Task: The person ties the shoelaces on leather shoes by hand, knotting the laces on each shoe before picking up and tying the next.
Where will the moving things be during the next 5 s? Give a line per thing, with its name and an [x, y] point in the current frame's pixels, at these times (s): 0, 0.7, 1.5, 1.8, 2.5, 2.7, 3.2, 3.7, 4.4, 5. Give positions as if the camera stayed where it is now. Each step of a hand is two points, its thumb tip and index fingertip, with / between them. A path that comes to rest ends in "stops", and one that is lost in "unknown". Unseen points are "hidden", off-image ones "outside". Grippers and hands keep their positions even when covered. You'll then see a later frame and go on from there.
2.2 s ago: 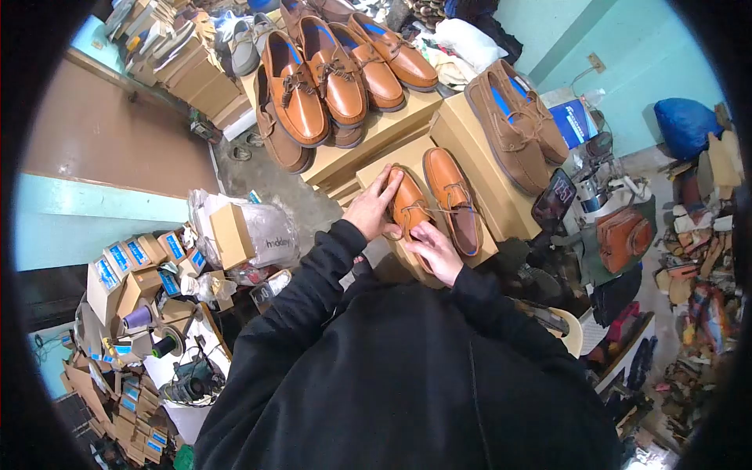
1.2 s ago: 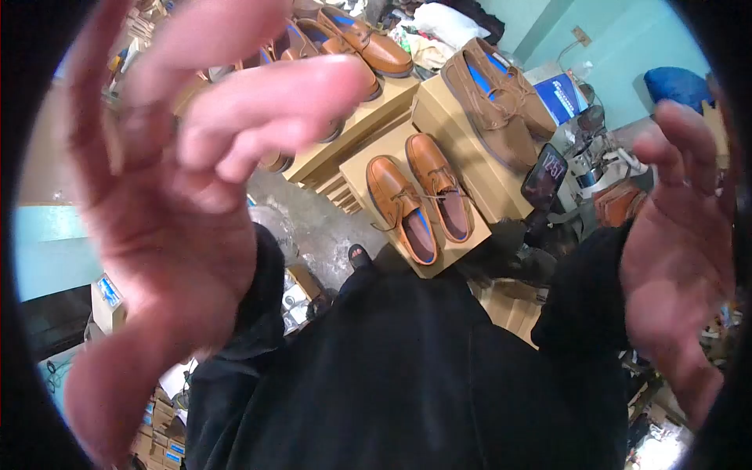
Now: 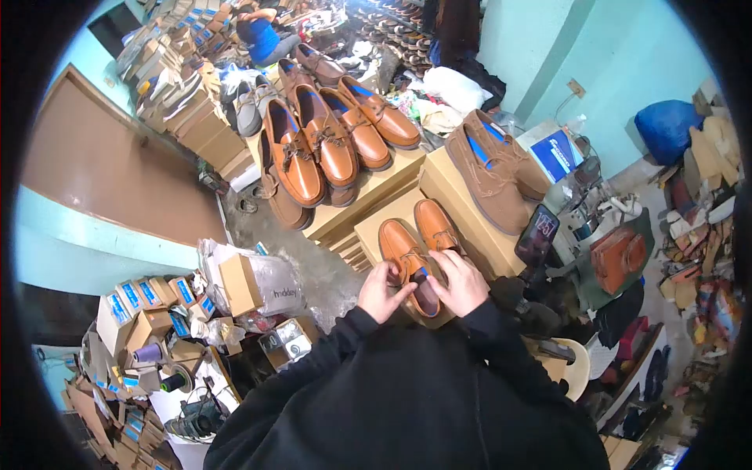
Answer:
tan leather boat shoe: [409, 266] [393, 267] [395, 268] [395, 269] [399, 269] [399, 269] [397, 268] [397, 268] [401, 268] [396, 264]
brown leather shoelace: [407, 256] [397, 256] [397, 256] [398, 257] [399, 256] [399, 257] [398, 258] [395, 265] [396, 259] [392, 252]
left hand: [413, 286]/[394, 274] [399, 280]/[388, 276] [391, 268]/[390, 263] [388, 271]/[387, 267] [390, 266]/[395, 273] [391, 268]/[397, 275] [387, 292]/[385, 296] [425, 336]/[424, 328] [398, 273]/[392, 270] [387, 265]/[383, 259]
right hand: [432, 278]/[435, 254] [420, 272]/[413, 253] [420, 261]/[414, 252] [424, 258]/[415, 253] [415, 257]/[418, 252] [414, 257]/[418, 252] [419, 258]/[422, 251] [403, 291]/[405, 289] [416, 269]/[403, 252] [407, 264]/[403, 252]

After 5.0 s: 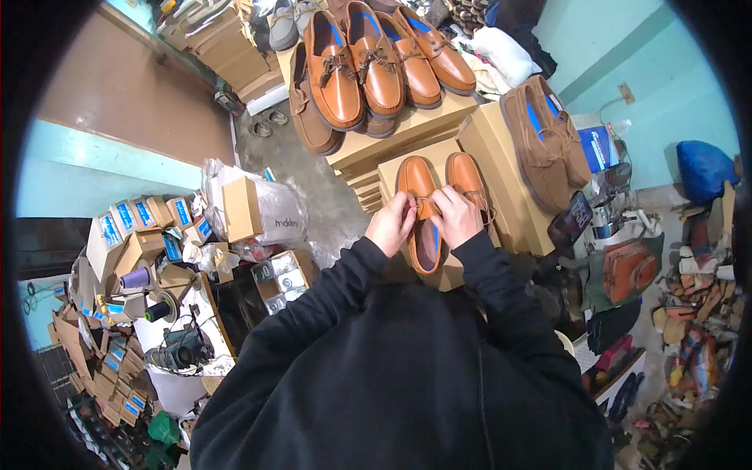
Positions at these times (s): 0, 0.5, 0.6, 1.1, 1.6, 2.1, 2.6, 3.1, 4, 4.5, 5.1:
brown leather shoelace: [422, 199] [423, 199] [423, 199] [425, 201] [424, 201] [426, 200] [424, 200] [426, 200] [429, 202] [426, 202] [437, 191]
left hand: [413, 212]/[410, 205] [406, 212]/[414, 202] [406, 214]/[414, 205] [414, 208]/[418, 216] [408, 221]/[407, 222] [410, 221]/[408, 218] [408, 224]/[410, 221] [406, 226]/[407, 221] [400, 229]/[399, 229] [446, 275]/[444, 275] [430, 213]/[427, 208]
right hand: [436, 216]/[435, 202] [439, 217]/[437, 202] [438, 217]/[437, 202] [439, 218]/[438, 203] [445, 219]/[446, 200] [451, 210]/[446, 202] [447, 210]/[445, 201] [447, 206]/[451, 204] [470, 220]/[471, 216] [429, 239]/[428, 225] [512, 154]/[529, 127]

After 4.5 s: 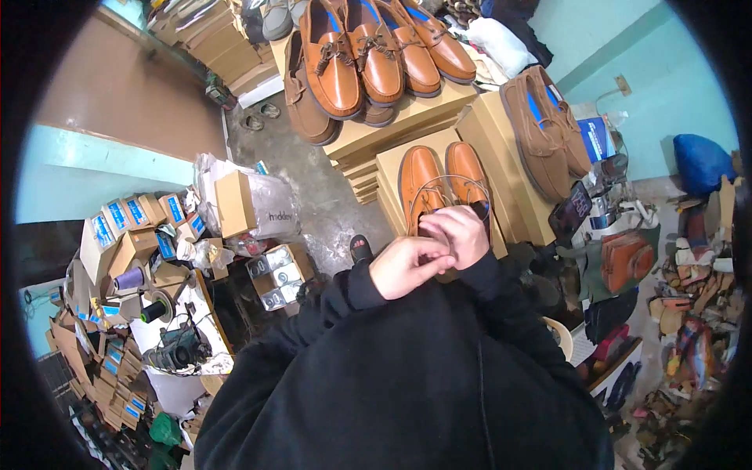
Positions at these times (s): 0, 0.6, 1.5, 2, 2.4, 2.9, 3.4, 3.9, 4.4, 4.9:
brown leather shoelace: [428, 192] [439, 180] [440, 191] [440, 196] [439, 199] [431, 189] stops
left hand: [450, 266]/[448, 266] [431, 203]/[428, 198] [429, 196]/[427, 194] [432, 198]/[428, 191] [427, 201]/[428, 188] [428, 197]/[427, 189] [427, 190]/[427, 187] [426, 191]/[430, 181] [427, 185]/[429, 180] [421, 182]/[424, 179]
right hand: [431, 229]/[430, 215] [517, 143]/[533, 116] [383, 162]/[409, 159] [470, 196]/[465, 184] [454, 204]/[454, 197] [438, 195]/[440, 191] [449, 187]/[445, 184] [442, 195]/[444, 188] [437, 182]/[441, 162] [441, 180]/[450, 157]

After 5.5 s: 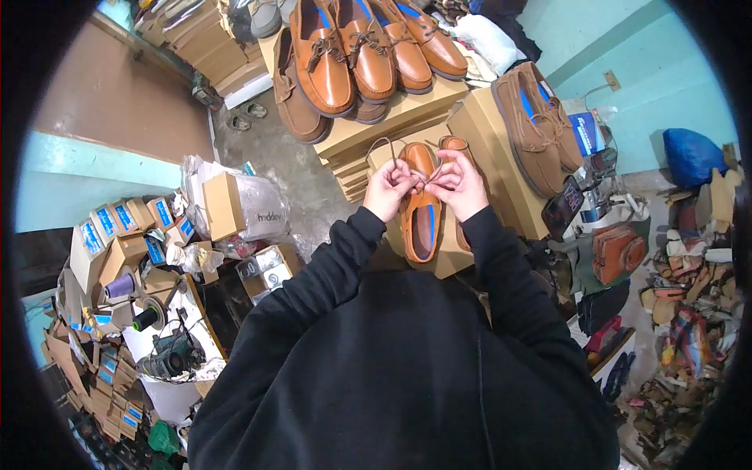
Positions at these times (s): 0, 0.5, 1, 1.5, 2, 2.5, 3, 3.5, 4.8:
left hand: [415, 177]/[407, 176] [410, 176]/[397, 176] [343, 170]/[331, 178] [397, 115]/[394, 53] [430, 195]/[429, 185] [415, 184]/[411, 173] [423, 189]/[418, 178] [417, 188]/[413, 180] [417, 182]/[414, 178]

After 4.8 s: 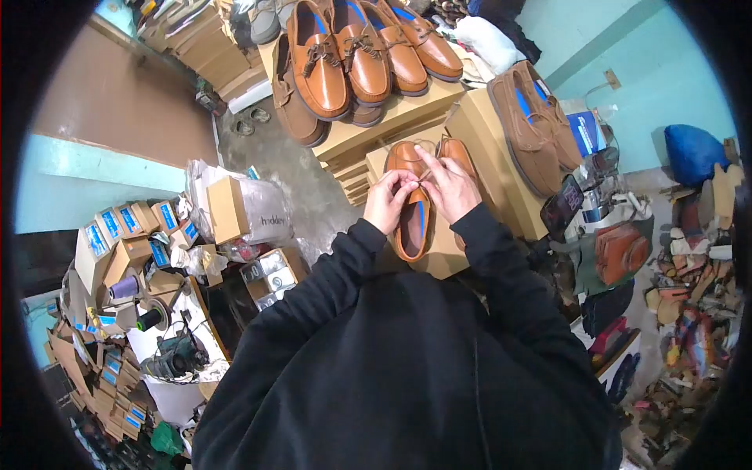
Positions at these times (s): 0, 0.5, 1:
brown leather shoelace: [419, 180] [434, 186] [426, 186]
right hand: [428, 183]/[421, 146] [505, 198]/[509, 187] [442, 173]/[432, 164]

